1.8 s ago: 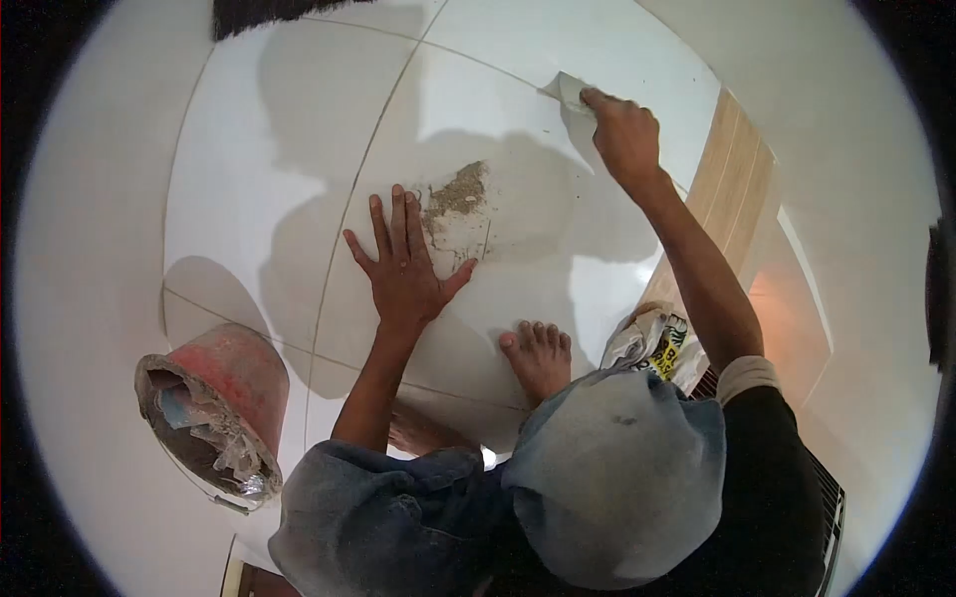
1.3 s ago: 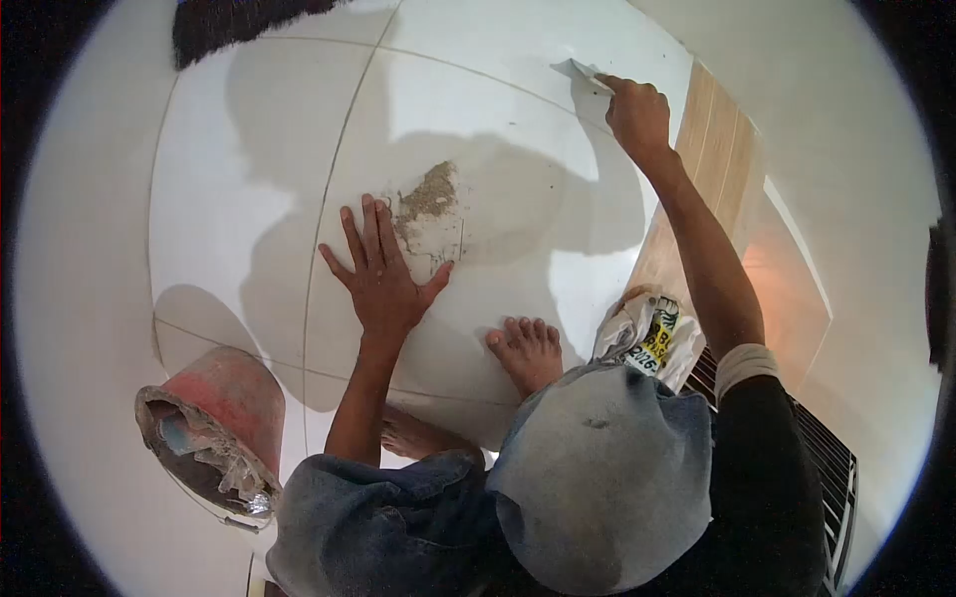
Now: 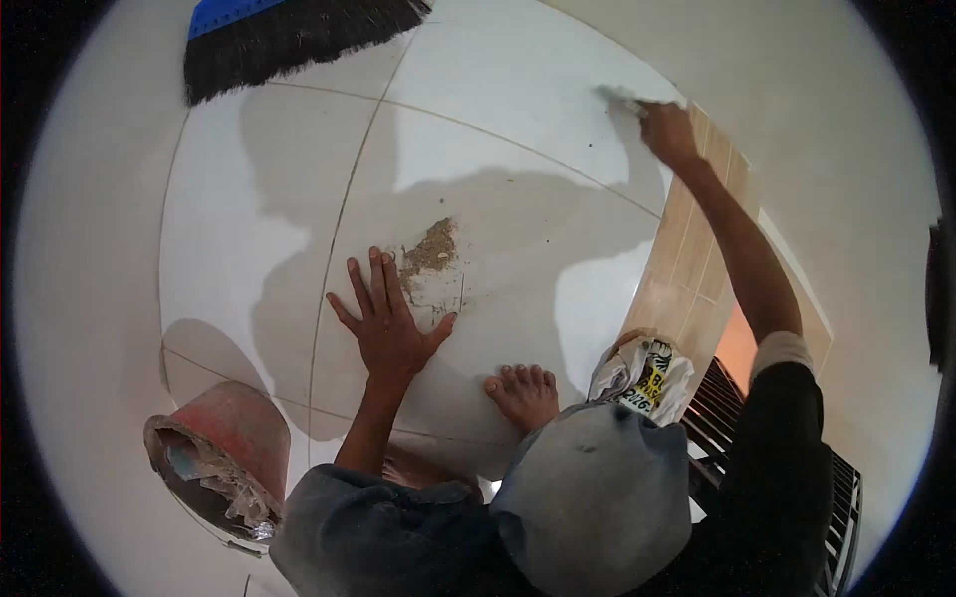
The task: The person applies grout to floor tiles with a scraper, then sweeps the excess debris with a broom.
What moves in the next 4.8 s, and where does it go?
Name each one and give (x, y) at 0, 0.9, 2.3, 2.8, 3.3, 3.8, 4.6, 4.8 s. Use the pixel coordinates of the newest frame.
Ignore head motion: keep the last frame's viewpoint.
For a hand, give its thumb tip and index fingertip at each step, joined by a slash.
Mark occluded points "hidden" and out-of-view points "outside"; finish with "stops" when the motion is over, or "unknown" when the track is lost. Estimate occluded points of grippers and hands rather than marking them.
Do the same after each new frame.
flat metal scraper: (627, 103) (478, 194) (602, 165) (606, 160) (607, 164) (620, 127) (601, 210) (588, 201)
red cement-stained bucket with scraps: (218, 463) (218, 463) (207, 411) (206, 399) stops
left hand: (450, 316)/(385, 260) (460, 312)/(393, 255) (269, 441)/(216, 435) (416, 364)/(372, 326) (430, 330)/(373, 291) (430, 331)/(376, 291) (459, 296)/(417, 235) (459, 297)/(421, 239)
right hand: (647, 112)/(641, 100) (522, 202)/(497, 187) (637, 187)/(618, 167) (636, 183)/(616, 163) (633, 190)/(610, 167) (639, 145)/(625, 129) (638, 222)/(623, 200) (611, 223)/(597, 203)

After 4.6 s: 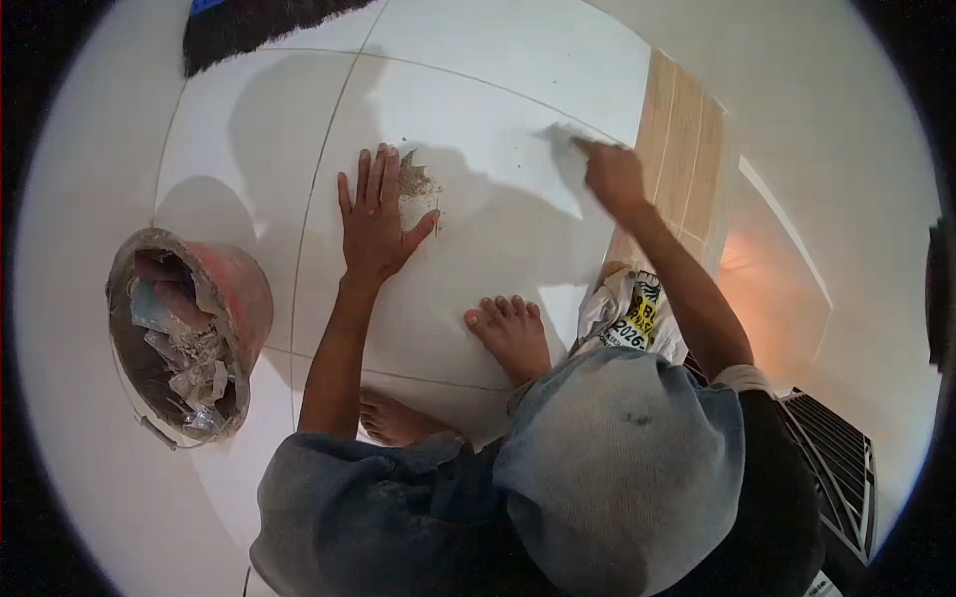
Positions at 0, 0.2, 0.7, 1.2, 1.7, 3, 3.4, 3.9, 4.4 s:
flat metal scraper: (571, 139) (554, 127) (493, 158) (493, 123) (405, 178) (487, 146) (460, 204) (415, 214) (362, 190)
left hand: (432, 213)/(390, 151) (432, 214)/(393, 153) (434, 227)/(388, 167) (423, 239)/(375, 182) (425, 256)/(347, 216) (459, 265)/(391, 205) (425, 275)/(355, 228) (334, 334)/(281, 314) (375, 326)/(310, 316)
right hand: (607, 147)/(591, 129) (579, 144)/(563, 128) (530, 166)/(509, 149) (524, 137)/(507, 123) (430, 164)/(403, 162) (528, 163)/(501, 150) (492, 218)/(474, 201) (435, 223)/(437, 215) (374, 190)/(376, 169)

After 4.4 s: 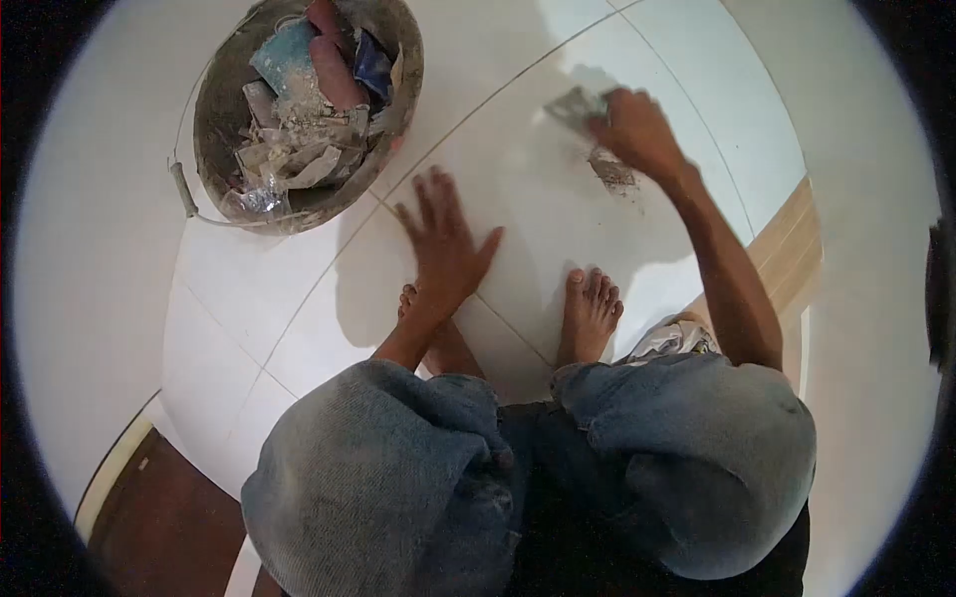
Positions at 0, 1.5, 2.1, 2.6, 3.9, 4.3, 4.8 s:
flat metal scraper: (575, 110) (544, 188) (610, 176) (658, 198) (637, 112) (650, 195) (623, 200)
left hand: (494, 229)/(443, 179) (493, 258)/(446, 195) (602, 221)/(580, 139) (624, 239)/(613, 149) (540, 225)/(502, 153) (593, 247)/(579, 162) (621, 254)/(608, 160)
right hand: (590, 118)/(597, 104) (571, 172)/(546, 175) (639, 186)/(623, 167) (658, 201)/(660, 200) (652, 118)/(636, 104) (655, 211)/(654, 202) (617, 196)/(616, 190)

